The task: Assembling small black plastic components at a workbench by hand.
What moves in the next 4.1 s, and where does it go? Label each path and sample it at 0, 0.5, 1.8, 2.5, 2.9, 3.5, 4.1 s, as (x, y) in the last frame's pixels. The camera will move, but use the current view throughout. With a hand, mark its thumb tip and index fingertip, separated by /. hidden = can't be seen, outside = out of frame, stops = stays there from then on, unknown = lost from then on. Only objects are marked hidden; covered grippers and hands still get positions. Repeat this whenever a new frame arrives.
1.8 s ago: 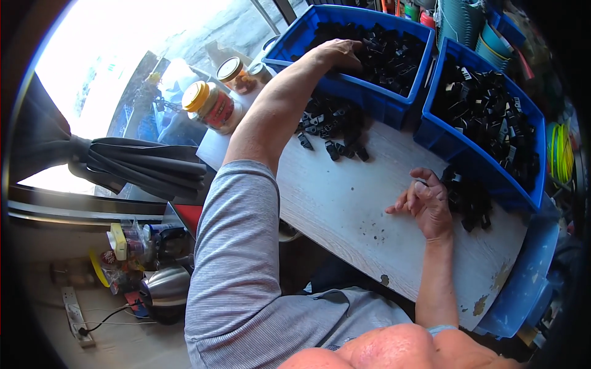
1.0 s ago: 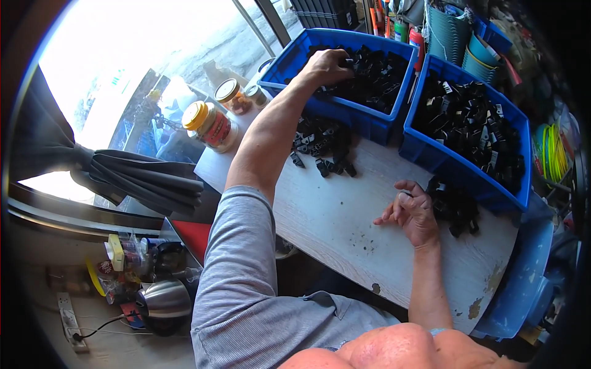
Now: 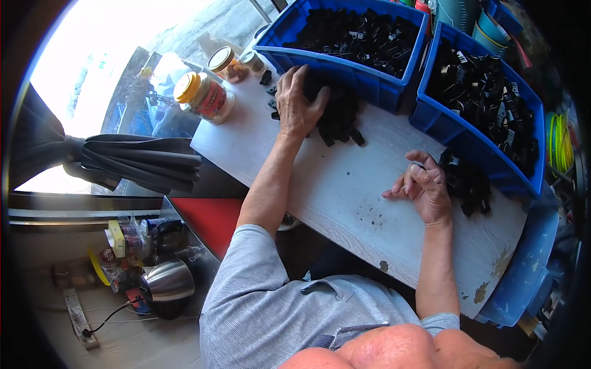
handful of black plastic clips: hidden hidden (361, 44) (356, 27) (323, 19) (320, 95) hidden
left hand: (321, 86)/(304, 68) (291, 81)/(285, 76) (361, 57)/(362, 39) (358, 37)/(357, 25) (330, 22)/(321, 14) (325, 92)/(317, 76) (394, 52)/(388, 16)

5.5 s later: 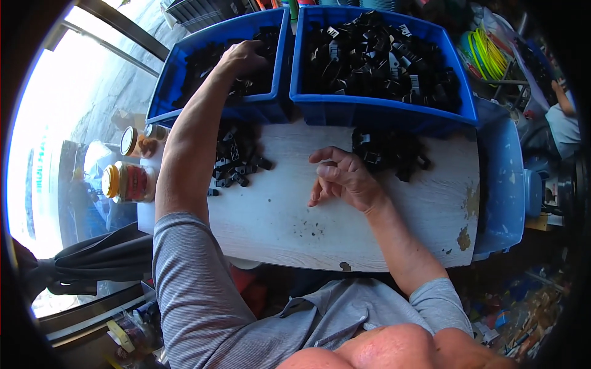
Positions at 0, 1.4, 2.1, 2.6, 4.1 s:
handful of black plastic clips: (262, 54) (220, 137) hidden hidden hidden
left hand: (267, 63)/(261, 42) (232, 130)/(214, 119) (267, 95)/(261, 60) (259, 85)/(264, 59) (221, 53)/(216, 36)

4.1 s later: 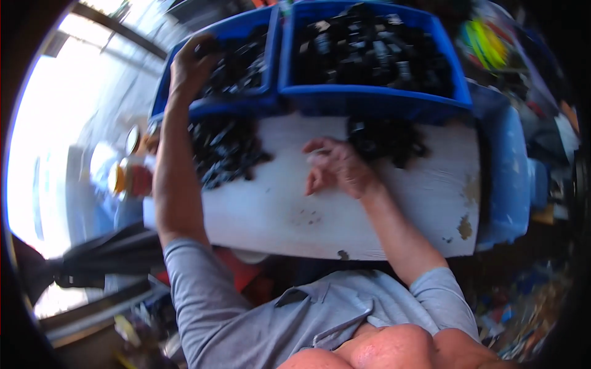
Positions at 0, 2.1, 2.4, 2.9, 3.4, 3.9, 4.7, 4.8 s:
handful of black plastic clips: hidden (270, 63) (268, 60) (225, 56) (214, 139) hidden hidden hidden
left hand: (219, 54)/(213, 38) (279, 77)/(272, 62) (271, 73)/(273, 58) (233, 60)/(229, 48) (214, 129)/(207, 121) (207, 94)/(190, 81) (233, 65)/(216, 46) (234, 66)/(217, 47)

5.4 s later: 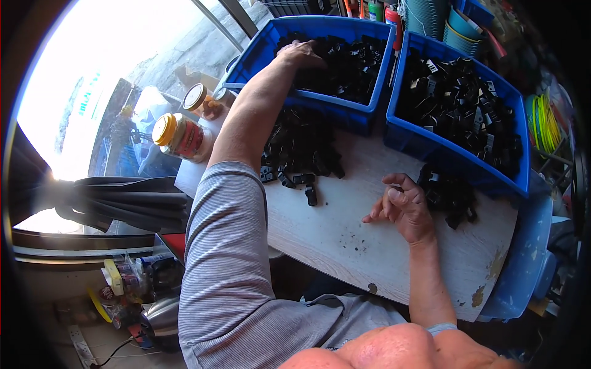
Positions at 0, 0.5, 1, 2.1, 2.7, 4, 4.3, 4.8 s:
handful of black plastic clips: hidden (317, 55) (319, 51) (264, 66) (291, 125) hidden hidden hidden
left hand: (325, 67)/(314, 45) (321, 67)/(315, 46) (321, 63)/(318, 44) (284, 70)/(267, 54) (306, 127)/(286, 102) (345, 75)/(344, 47) (338, 69)/(339, 50) (335, 65)/(340, 53)

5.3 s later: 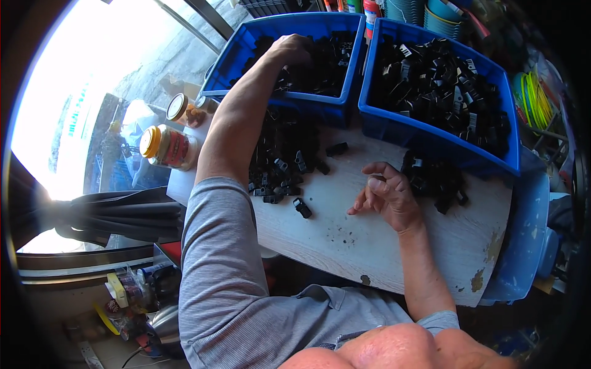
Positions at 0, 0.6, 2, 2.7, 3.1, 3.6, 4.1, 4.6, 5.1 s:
handful of black plastic clips: (307, 49) (266, 44) hidden hidden hidden hidden hidden hidden hidden
left hand: (312, 62)/(317, 47) (286, 54)/(278, 38) (351, 66)/(347, 30) (356, 71)/(343, 44) (350, 70)/(336, 46) (348, 72)/(336, 54) (341, 69)/(340, 55) (337, 69)/(338, 60) (338, 54)/(336, 44)

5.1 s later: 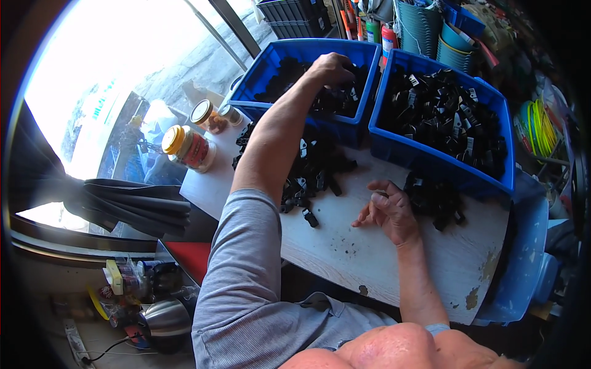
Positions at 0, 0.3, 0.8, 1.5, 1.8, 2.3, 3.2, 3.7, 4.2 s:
handful of black plastic clips: (349, 70) (305, 58) (288, 139) hidden hidden hidden hidden hidden hidden
handful of black plastic clips: hidden hidden hidden hidden hidden hidden (340, 92) (323, 69) (266, 121)
left hand: (349, 77)/(347, 68) (313, 65)/(305, 51) (295, 132)/(288, 119) (336, 114)/(339, 87) (335, 111)/(343, 88) (334, 108)/(342, 88) (332, 101)/(346, 85) (330, 79)/(332, 62) (277, 120)/(265, 102)

